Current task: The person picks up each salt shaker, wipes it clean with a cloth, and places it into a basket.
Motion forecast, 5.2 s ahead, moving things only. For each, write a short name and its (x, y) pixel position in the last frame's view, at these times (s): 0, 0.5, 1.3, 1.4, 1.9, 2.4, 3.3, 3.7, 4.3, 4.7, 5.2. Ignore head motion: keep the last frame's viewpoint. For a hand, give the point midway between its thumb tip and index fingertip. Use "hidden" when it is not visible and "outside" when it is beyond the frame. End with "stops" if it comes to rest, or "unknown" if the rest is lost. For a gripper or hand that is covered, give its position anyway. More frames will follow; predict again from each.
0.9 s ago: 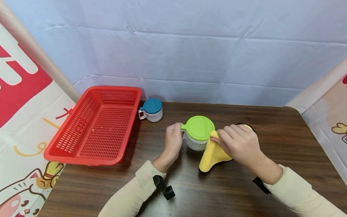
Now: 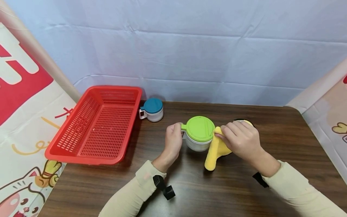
salt shaker with green lid: (199, 133) (200, 134) (198, 134) (199, 134) (200, 135) (200, 135) (202, 137) (202, 138) (203, 139) stops
yellow cloth with black edge: (221, 146) (222, 144) (222, 141) (222, 142) (220, 144) (220, 144) (221, 141) (221, 139) (221, 138) stops
right hand: (224, 131) (227, 127) (227, 125) (227, 126) (224, 128) (224, 125) (217, 120) (215, 121) (208, 120) (204, 120) (200, 122)

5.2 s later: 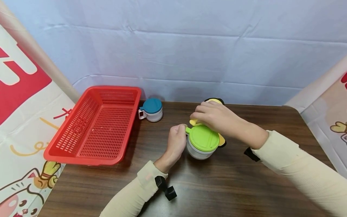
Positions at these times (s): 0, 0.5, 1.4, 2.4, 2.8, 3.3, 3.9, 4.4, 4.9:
salt shaker with green lid: (203, 141) (203, 143) (200, 139) (197, 137) (197, 136) (198, 137) (198, 137) (199, 137) (200, 139)
yellow cloth with black edge: (220, 136) (221, 137) (219, 128) (223, 141) (223, 145) (223, 147) (224, 147) (225, 145) (225, 141)
right hand: (199, 121) (197, 124) (210, 118) (222, 128) (223, 132) (221, 134) (221, 133) (221, 130) (221, 125)

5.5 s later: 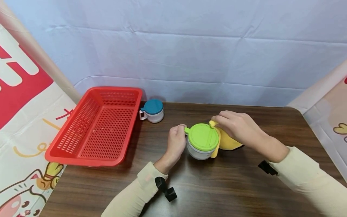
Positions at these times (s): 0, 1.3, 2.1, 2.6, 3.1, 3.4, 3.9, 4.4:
yellow cloth with black edge: (226, 139) (220, 135) (220, 134) (221, 131) (226, 133) (230, 140) (229, 149) (228, 147)
right hand: (218, 124) (203, 123) (197, 127) (205, 121) (218, 122) (224, 128) (224, 138) (223, 135)

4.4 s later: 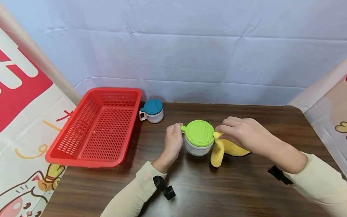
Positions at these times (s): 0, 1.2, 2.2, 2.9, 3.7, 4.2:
salt shaker with green lid: (198, 137) (199, 139) (201, 141) (202, 143) (204, 145) (201, 142)
yellow cloth with black edge: (228, 147) (226, 138) (222, 135) (219, 134) (220, 132) (223, 128)
right hand: (222, 135) (218, 126) (210, 122) (201, 123) (200, 126) (210, 117)

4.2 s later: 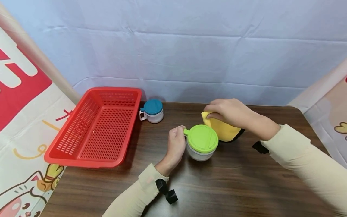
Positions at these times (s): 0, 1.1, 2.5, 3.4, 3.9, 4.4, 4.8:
salt shaker with green lid: (201, 142) (197, 138) (197, 137) (193, 144) (193, 145) (193, 142) (194, 139)
yellow cloth with black edge: (223, 128) (229, 124) (226, 137) (218, 149) (220, 148) (219, 145) (216, 140)
right hand: (211, 117) (228, 105) (214, 127) (200, 138) (199, 139) (201, 134) (201, 127)

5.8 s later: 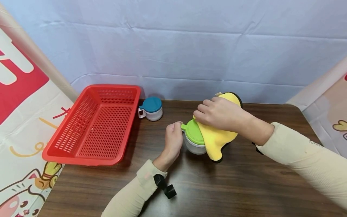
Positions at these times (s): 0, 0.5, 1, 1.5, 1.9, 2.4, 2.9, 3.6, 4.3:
salt shaker with green lid: (197, 136) (197, 136) (198, 135) (197, 135) (198, 135) (196, 136) (191, 143) (192, 142) (195, 139)
yellow cloth with black edge: (218, 132) (224, 126) (237, 120) (240, 124) (240, 134) (227, 143) (217, 148) (216, 144) (217, 138)
right hand: (207, 114) (212, 110) (223, 105) (231, 108) (226, 118) (209, 129) (200, 135) (199, 131) (203, 124)

